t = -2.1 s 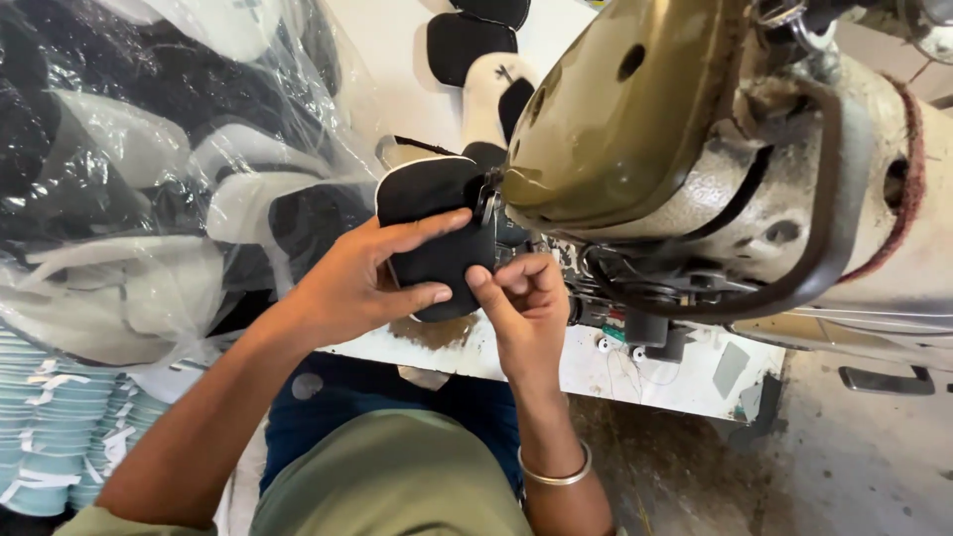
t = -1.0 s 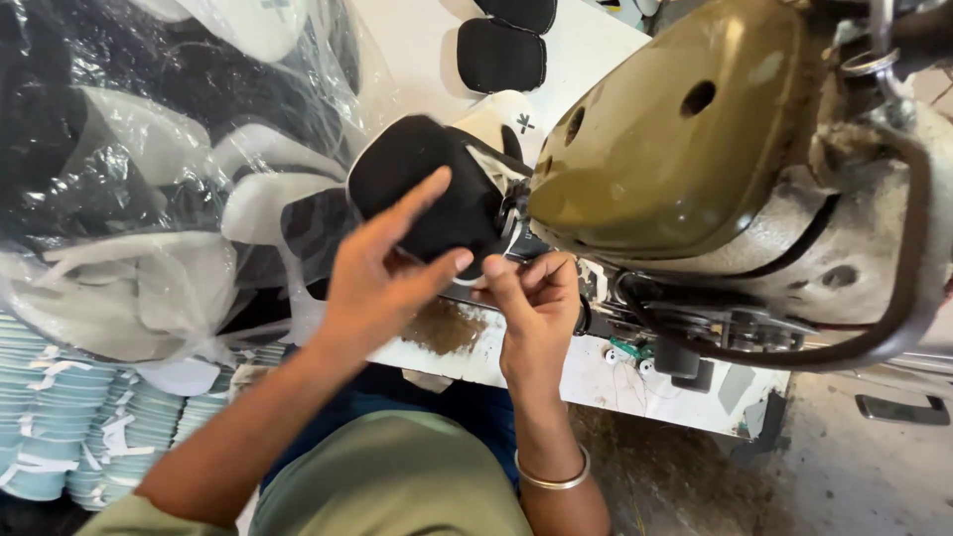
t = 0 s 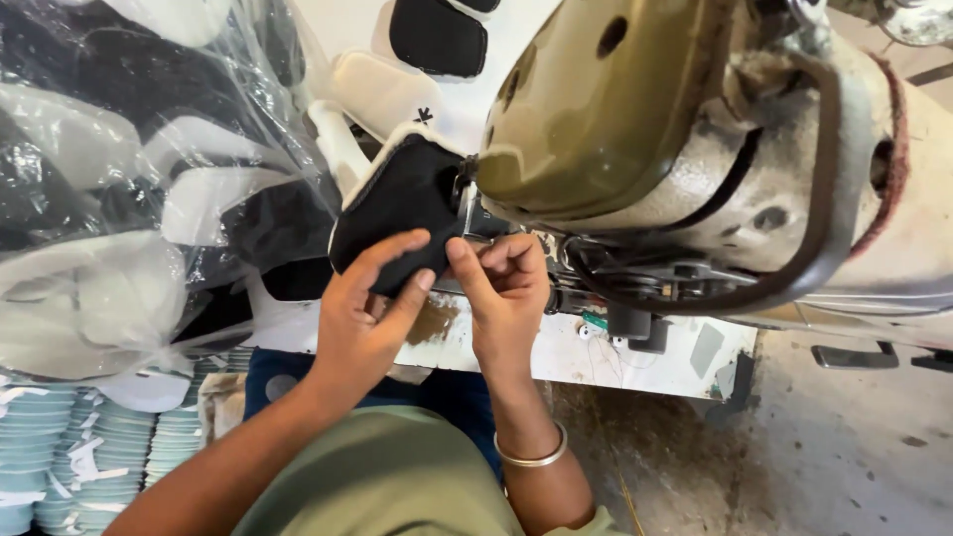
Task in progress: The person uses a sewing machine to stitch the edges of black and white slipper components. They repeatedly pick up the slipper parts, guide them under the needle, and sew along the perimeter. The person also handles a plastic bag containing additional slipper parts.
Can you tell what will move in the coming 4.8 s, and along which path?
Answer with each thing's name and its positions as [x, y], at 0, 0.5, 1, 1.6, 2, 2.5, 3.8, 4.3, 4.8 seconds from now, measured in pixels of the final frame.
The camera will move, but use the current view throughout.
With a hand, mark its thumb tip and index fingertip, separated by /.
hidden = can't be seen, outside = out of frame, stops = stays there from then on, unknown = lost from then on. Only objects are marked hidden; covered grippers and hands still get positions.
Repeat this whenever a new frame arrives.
black slipper piece with white edge: [399, 208] [415, 164] stops
black slipper piece with white edge: hidden hidden hidden [391, 318] [415, 333] [433, 341] [406, 369] [428, 357] [401, 265]
left hand: [429, 285]/[423, 244] [437, 226]/[435, 176] [333, 315]/[335, 286] [364, 351]/[372, 329] [387, 368]/[402, 346] [423, 379]/[427, 360] [423, 427]/[429, 380] [442, 420]/[453, 358] [448, 319]/[418, 241]
right hand: [461, 251]/[489, 262] [810, 327]/[846, 358] [567, 299]/[560, 285] [407, 362]/[427, 321] [459, 368]/[463, 363] [474, 400]/[488, 384] [445, 420]/[467, 397] [475, 355]/[470, 331] [461, 237]/[476, 260]

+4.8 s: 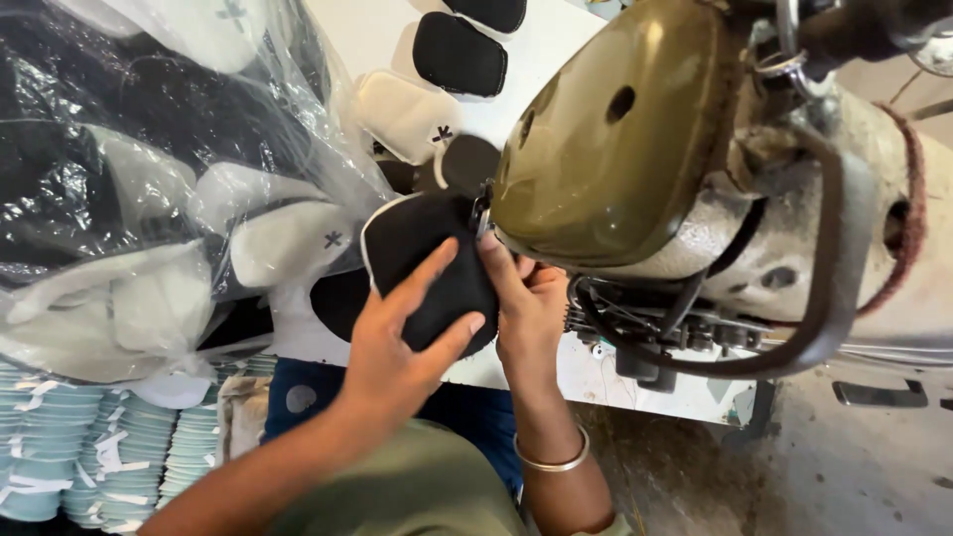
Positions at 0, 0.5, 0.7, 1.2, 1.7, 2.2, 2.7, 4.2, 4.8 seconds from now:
black slipper piece with white edge: [427, 268] [430, 232] [435, 220] [441, 162] [392, 186] [400, 235] [435, 205] [450, 149] [450, 149]
black slipper piece with white edge: [338, 302] [338, 302] [338, 302] [338, 302] [338, 302] [338, 302] [338, 302] [404, 337] [402, 333]
left hand: [473, 324]/[446, 246] [443, 301]/[449, 219] [444, 289]/[454, 203] [452, 245]/[466, 141] [439, 264]/[411, 195] [410, 296]/[404, 258] [465, 275]/[460, 229] [364, 353]/[381, 326] [407, 375]/[418, 353]
right hand: [488, 242]/[502, 266] [467, 285]/[499, 284] [471, 286]/[497, 282] [480, 249]/[510, 265] [477, 247]/[514, 258] [495, 240]/[519, 264] [491, 272]/[524, 276] [443, 364]/[451, 330] [423, 404]/[435, 386]

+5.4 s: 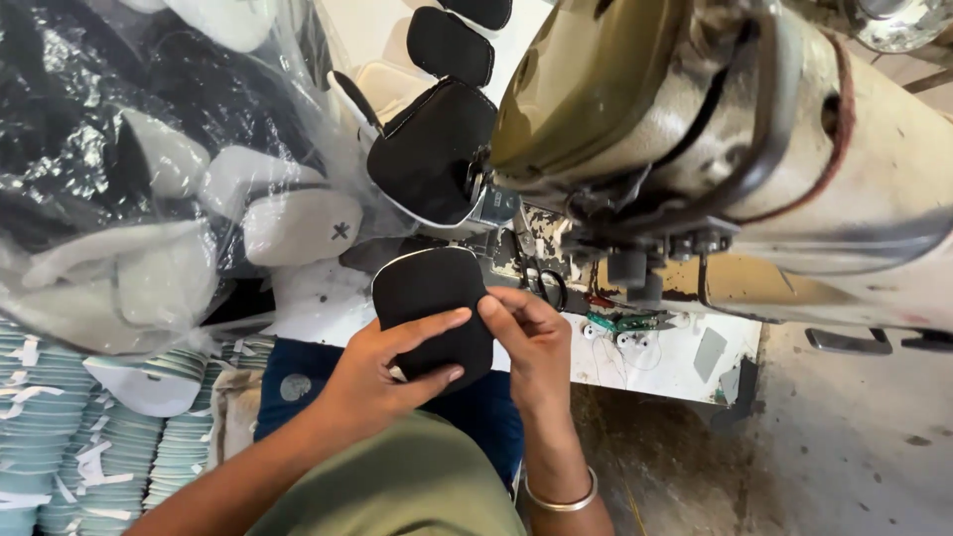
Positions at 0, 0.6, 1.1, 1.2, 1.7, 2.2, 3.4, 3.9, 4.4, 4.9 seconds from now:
black slipper piece with white edge: [432, 316] [417, 204] [424, 186] [423, 178] [416, 147] [385, 185] [427, 147] [437, 139] stops
black slipper piece with white edge: [301, 226] [301, 226] [301, 226] [301, 226] [301, 226] [301, 226] [301, 226] [285, 229] [300, 277] [369, 317]
left hand: [454, 374]/[464, 313] [427, 257]/[443, 189] [418, 231]/[444, 165] [414, 224]/[445, 160] [426, 192]/[440, 123] [375, 201]/[353, 156] [438, 192]/[438, 155] [346, 268]/[320, 221] [290, 317]/[293, 289] [363, 337]/[369, 303]
right hand: [487, 306]/[483, 290] [464, 240]/[501, 239] [459, 241]/[487, 250] [459, 234]/[490, 246] [473, 211]/[502, 238] [468, 217]/[501, 240] [756, 288]/[789, 315] [767, 327]/[786, 336] [419, 342]/[444, 297] [424, 347]/[439, 327]

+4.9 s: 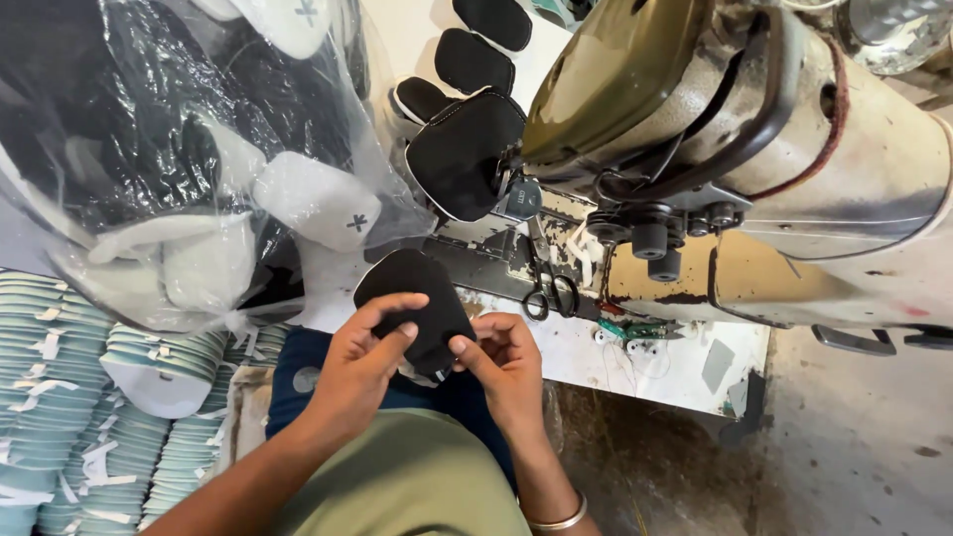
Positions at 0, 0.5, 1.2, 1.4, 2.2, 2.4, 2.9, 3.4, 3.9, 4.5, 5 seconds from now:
black slipper piece with white edge: [414, 310] [412, 310] [444, 336] [454, 335] [467, 215] [461, 211] [466, 183] [472, 152] [447, 178] [465, 210] [476, 161]
left hand: [406, 329]/[413, 298] [428, 340]/[435, 323] [430, 385]/[467, 329] [437, 390]/[478, 320] [472, 267]/[481, 186] [462, 267]/[481, 188] [462, 236]/[494, 156] [479, 209]/[504, 129] [433, 206]/[418, 168] [480, 269]/[474, 233] [490, 216]/[487, 169]
right hand: [460, 343]/[473, 326] [456, 358]/[463, 341] [485, 345]/[500, 337] [496, 332]/[522, 327] [492, 241]/[520, 242] [486, 248]/[513, 252] [487, 239]/[513, 249] [501, 222]/[525, 245] [503, 226]/[535, 248] [511, 233]/[535, 254] [651, 280]/[675, 301]

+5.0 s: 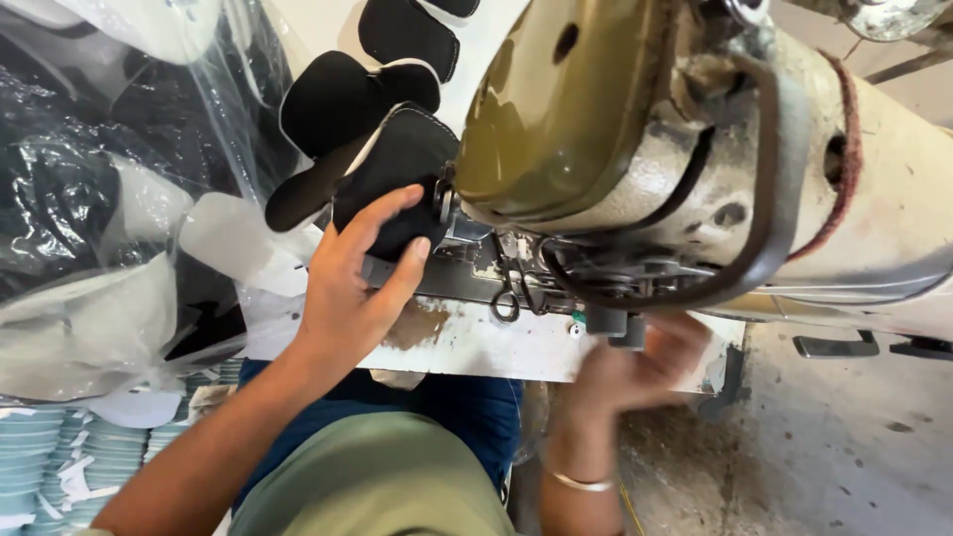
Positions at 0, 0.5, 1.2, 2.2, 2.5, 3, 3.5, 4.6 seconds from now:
black slipper piece with white edge: [396, 182] [403, 150] stops
white and black slipper piece with star logo: [243, 243] [243, 243] [198, 250] [308, 373] [320, 373] [329, 403] [337, 422] [357, 367]
left hand: [420, 246]/[409, 193] [371, 289]/[347, 249] [261, 301]/[250, 286] [285, 353]/[283, 309] [333, 380]/[345, 357] [344, 413]/[357, 390] [364, 426]/[374, 415] [348, 409]/[331, 333]
right hand: [617, 294]/[644, 316] [770, 326]/[807, 349] [341, 330]/[353, 298] [371, 388]/[371, 355] [376, 398]/[383, 356] [388, 407]/[387, 371] [382, 504]/[353, 343] [388, 395]/[412, 367]

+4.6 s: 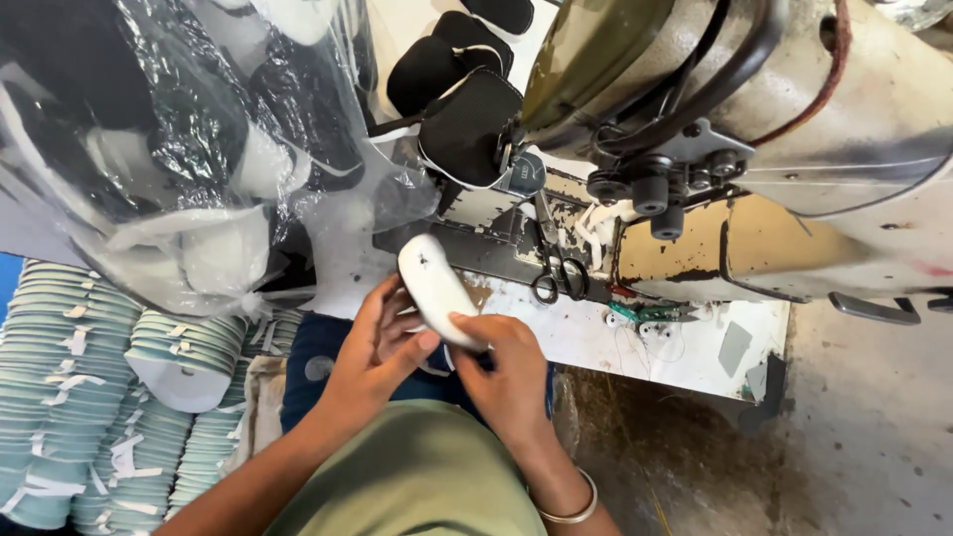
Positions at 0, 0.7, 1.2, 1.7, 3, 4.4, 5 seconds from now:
white and black slipper piece with star logo: [441, 293] [442, 340] [469, 280] [466, 204] [485, 125] [462, 172] [488, 120]
left hand: [426, 337]/[412, 275] [454, 387]/[467, 347] [497, 333]/[501, 267] [499, 248]/[492, 174] [487, 174]/[511, 94] [489, 226]/[487, 193] [503, 158]/[513, 127]
right hand: [456, 337]/[478, 312] [483, 392]/[492, 350] [521, 268]/[512, 265] [521, 194]/[544, 205] [517, 198]/[540, 221] [516, 205]/[545, 223] [783, 277]/[868, 323]

